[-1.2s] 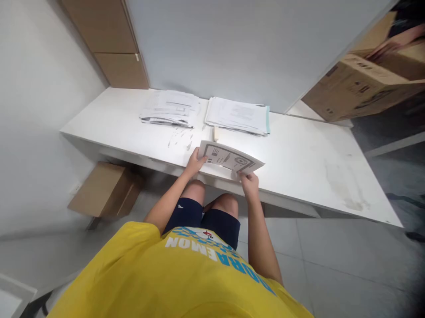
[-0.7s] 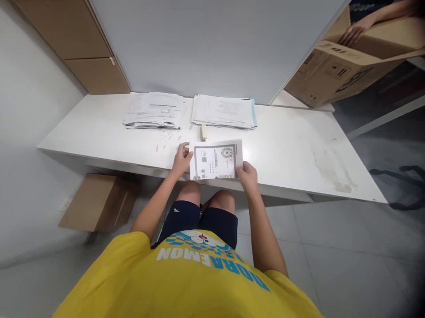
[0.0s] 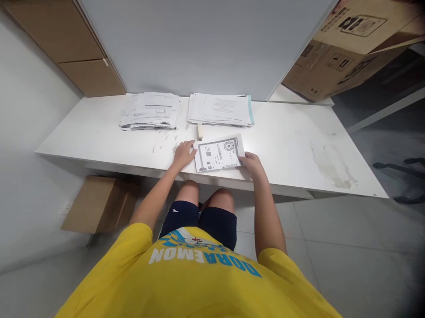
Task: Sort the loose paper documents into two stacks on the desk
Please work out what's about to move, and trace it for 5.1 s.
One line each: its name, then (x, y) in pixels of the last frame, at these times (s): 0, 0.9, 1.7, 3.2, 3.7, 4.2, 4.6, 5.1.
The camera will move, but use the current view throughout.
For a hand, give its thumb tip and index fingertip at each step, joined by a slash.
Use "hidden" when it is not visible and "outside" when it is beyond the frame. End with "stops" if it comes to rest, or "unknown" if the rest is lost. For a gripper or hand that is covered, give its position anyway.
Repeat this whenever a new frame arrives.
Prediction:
certificate papers with ornate border: (219, 154) (221, 148) hidden (221, 105) stops
white papers with thick black line: (158, 108) (158, 108) (158, 108) (156, 111) (162, 108) (162, 100) (162, 99) (147, 129)
left hand: (194, 150)/(195, 142) (191, 140)/(200, 134) (193, 140)/(197, 129) (156, 113)/(147, 112) (155, 113)/(146, 109) (151, 108)/(135, 107) (152, 108)/(146, 106) (143, 144)/(122, 140)

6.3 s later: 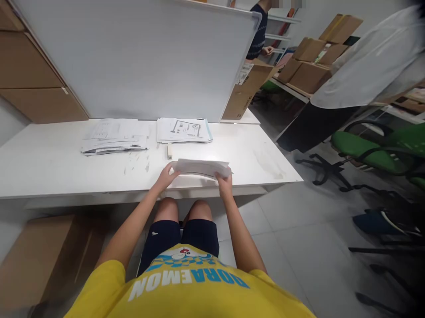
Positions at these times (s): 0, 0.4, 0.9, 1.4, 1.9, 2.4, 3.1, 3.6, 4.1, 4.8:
white papers with thick black line: (201, 168) (199, 168) (185, 171) (188, 170) (190, 168) (191, 164) (192, 163) (190, 130) stops
left hand: (179, 169)/(180, 163) (180, 168)/(178, 163) (155, 153)/(154, 150) (169, 161)/(168, 154) (175, 165)/(173, 151) (177, 163)/(177, 152) (173, 161)/(174, 150) (170, 161)/(169, 153) (169, 160)/(167, 152) (166, 159)/(166, 154)
right hand: (215, 171)/(218, 165) (214, 172)/(216, 169) (202, 172)/(203, 163) (203, 169)/(203, 162) (205, 168)/(206, 162) (206, 167)/(206, 160) (207, 166)/(207, 159) (200, 128)/(202, 124) (203, 138)/(201, 135) (201, 141)/(203, 136)

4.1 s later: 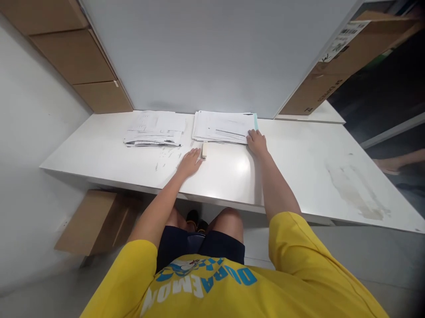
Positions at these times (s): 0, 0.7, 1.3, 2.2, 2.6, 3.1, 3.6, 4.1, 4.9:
mostly blank papers with small printed box: (166, 126) (166, 126) (174, 127) (187, 138) (191, 139) (186, 136) (171, 118) (189, 131) (191, 173)
left hand: (202, 160)/(201, 150) (199, 158)/(199, 152) (175, 140)/(176, 135) (171, 142)/(169, 131) (173, 143)/(174, 135) (171, 139)/(173, 137) (172, 136)/(171, 133) (175, 140)/(172, 132) (179, 183)/(183, 176)
right hand: (247, 137)/(246, 132) (244, 140)/(248, 133) (243, 156)/(245, 152) (244, 159)/(243, 158) (244, 160)/(244, 158) (244, 160)/(244, 158) (243, 160)/(243, 157) (243, 160)/(244, 158) (235, 190)/(232, 186)

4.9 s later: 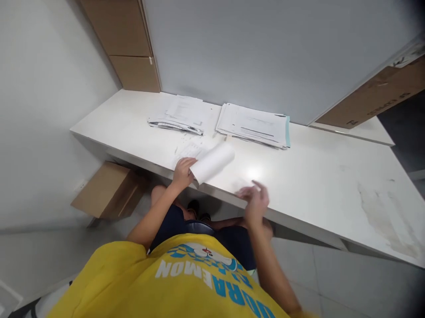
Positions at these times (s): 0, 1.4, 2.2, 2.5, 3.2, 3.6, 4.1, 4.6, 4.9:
mostly blank papers with small printed box: (208, 162) (212, 172) (221, 168) (229, 166) (230, 171) (240, 171) (240, 170) (242, 168) (258, 167)
left hand: (194, 168)/(199, 162) (206, 187)/(217, 181) (199, 163)/(186, 146) (202, 160)/(203, 156) (203, 155)/(204, 147) (217, 153)/(224, 142) (221, 158)/(228, 147) (220, 155)/(227, 151) (223, 155)/(227, 146)
right hand: (252, 186)/(249, 182) (227, 177)/(233, 172) (239, 185)/(237, 183) (243, 178)/(245, 176) (250, 181)/(251, 179) (260, 181)/(260, 178) (259, 180)/(259, 178) (259, 179)/(260, 177) (278, 177)/(279, 175)

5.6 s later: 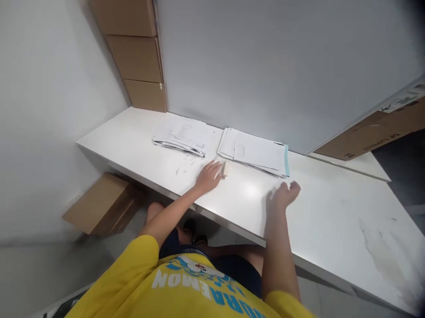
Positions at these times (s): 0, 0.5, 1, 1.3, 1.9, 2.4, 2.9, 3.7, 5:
white printed form papers: (187, 134) (202, 137) (209, 141) (211, 144) (212, 148) (214, 144) (203, 165) (232, 214) (223, 197)
left hand: (221, 173)/(224, 164) (199, 147)/(202, 142) (198, 149)/(203, 142) (199, 148)/(202, 141) (201, 147)/(204, 142) (198, 147)/(204, 142) (202, 179)/(202, 179) (213, 214)/(233, 213) (205, 176)/(206, 164)

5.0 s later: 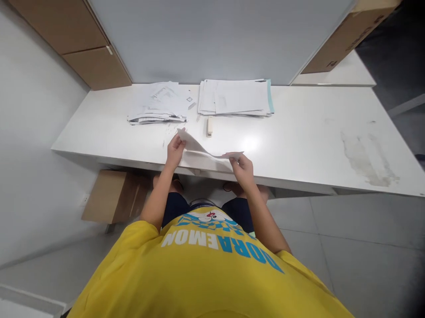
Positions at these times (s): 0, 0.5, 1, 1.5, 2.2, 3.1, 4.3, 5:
white printed form papers: (207, 154) (218, 144) (222, 148) (228, 148) (232, 147) hidden (239, 94) (240, 93)
left hand: (185, 140)/(185, 129) (189, 146)/(189, 138) (193, 148)/(193, 137) (206, 143)/(208, 129) (205, 141)/(210, 131) (205, 142)/(209, 131) stops
right hand: (229, 157)/(225, 156) (235, 153)/(234, 152) (242, 154)/(242, 153) (248, 155)/(246, 154) (250, 154)/(248, 152) unknown

